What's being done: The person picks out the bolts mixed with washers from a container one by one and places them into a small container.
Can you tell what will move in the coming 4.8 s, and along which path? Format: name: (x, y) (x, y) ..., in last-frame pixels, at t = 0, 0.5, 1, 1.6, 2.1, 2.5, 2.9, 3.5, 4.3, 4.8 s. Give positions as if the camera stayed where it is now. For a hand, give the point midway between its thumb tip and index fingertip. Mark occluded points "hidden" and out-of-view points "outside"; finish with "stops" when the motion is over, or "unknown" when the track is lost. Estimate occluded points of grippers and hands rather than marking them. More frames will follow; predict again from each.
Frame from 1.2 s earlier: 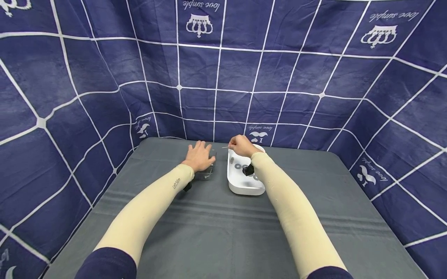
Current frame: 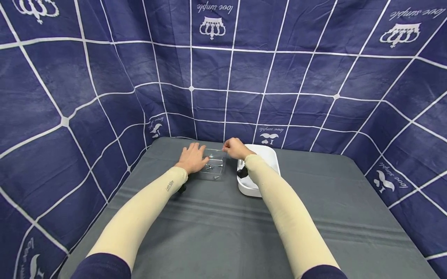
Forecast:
small silver bolt: (219, 150) (215, 151) (213, 153) (210, 154) (210, 155) (210, 154) hidden hidden hidden hidden
left hand: (203, 152) (201, 154) (201, 155) (201, 156) (201, 155) (201, 155) (202, 155) (203, 154) (221, 152) (229, 152)
right hand: (220, 151) (217, 151) (213, 154) (210, 154) (211, 156) (208, 154) (211, 152) (217, 152) (231, 150) (244, 150)

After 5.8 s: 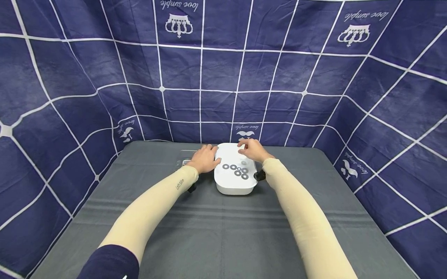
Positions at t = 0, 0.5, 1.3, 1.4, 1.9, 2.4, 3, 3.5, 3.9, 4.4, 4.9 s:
right hand: (236, 149) (238, 150) (235, 151) (233, 151) (227, 153) (224, 155) (222, 158) (220, 160) stops

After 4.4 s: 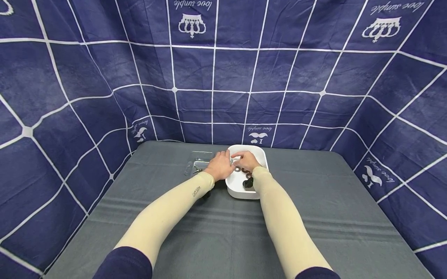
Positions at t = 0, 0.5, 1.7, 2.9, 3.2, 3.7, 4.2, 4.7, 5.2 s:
small silver bolt: (232, 162) (232, 162) (233, 164) (236, 163) (237, 162) (237, 157) (236, 152) (231, 150) (222, 150)
left hand: (229, 158) (228, 158) (229, 158) (228, 160) (227, 159) (225, 155) (219, 154) (209, 155) (199, 156)
right hand: (230, 161) (230, 162) (231, 165) (236, 165) (237, 163) (238, 158) (238, 154) (232, 151) (224, 151)

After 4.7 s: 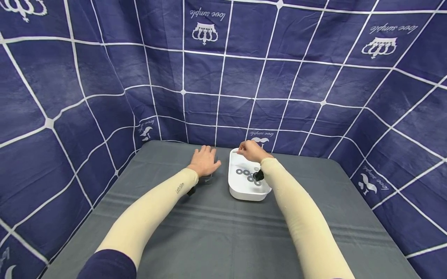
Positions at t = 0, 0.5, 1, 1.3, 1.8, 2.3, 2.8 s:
small silver bolt: (235, 152) (228, 152) (221, 153) (217, 153) (212, 154) (206, 156) (202, 159)
left hand: (214, 156) (204, 157) (198, 158) (196, 159) stops
right hand: (236, 153) (229, 153) (222, 154) (218, 154) (213, 156) (207, 158) (202, 160)

